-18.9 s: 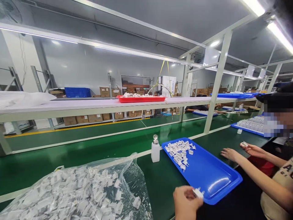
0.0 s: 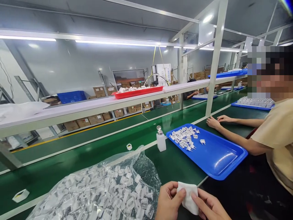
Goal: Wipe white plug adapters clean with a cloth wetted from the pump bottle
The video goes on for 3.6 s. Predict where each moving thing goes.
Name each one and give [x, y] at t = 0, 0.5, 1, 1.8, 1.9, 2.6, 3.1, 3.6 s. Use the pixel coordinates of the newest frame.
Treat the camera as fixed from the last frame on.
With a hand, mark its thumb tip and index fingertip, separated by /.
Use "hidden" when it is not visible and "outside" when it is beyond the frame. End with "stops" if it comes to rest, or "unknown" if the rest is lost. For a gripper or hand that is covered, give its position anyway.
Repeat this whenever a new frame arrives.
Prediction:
white pump bottle with metal top: [161, 141] [161, 141] [169, 138] [190, 134] [191, 133] [194, 134] [187, 136] [189, 145]
white wiping cloth: [188, 196] [207, 194] [228, 192] [206, 155] [207, 156] [205, 157] [200, 156] [202, 156]
left hand: [186, 189]/[188, 189] [167, 149]/[161, 146] unknown

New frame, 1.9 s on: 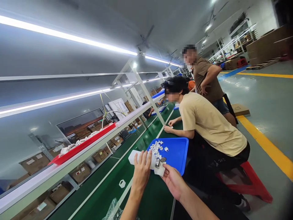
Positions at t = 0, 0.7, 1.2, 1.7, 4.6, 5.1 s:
white pump bottle with metal top: [143, 159] [144, 159] [143, 162] [149, 168] [136, 178] [136, 178]
white wiping cloth: [160, 170] [160, 172] [158, 173] [159, 173] hidden [165, 215]
white plug adapter: hidden hidden hidden hidden [156, 219] outside
left hand: [145, 163]/[151, 151] [147, 163]/[152, 152] [145, 169]/[150, 155] [152, 172]/[148, 161] outside/[152, 216] outside/[158, 219]

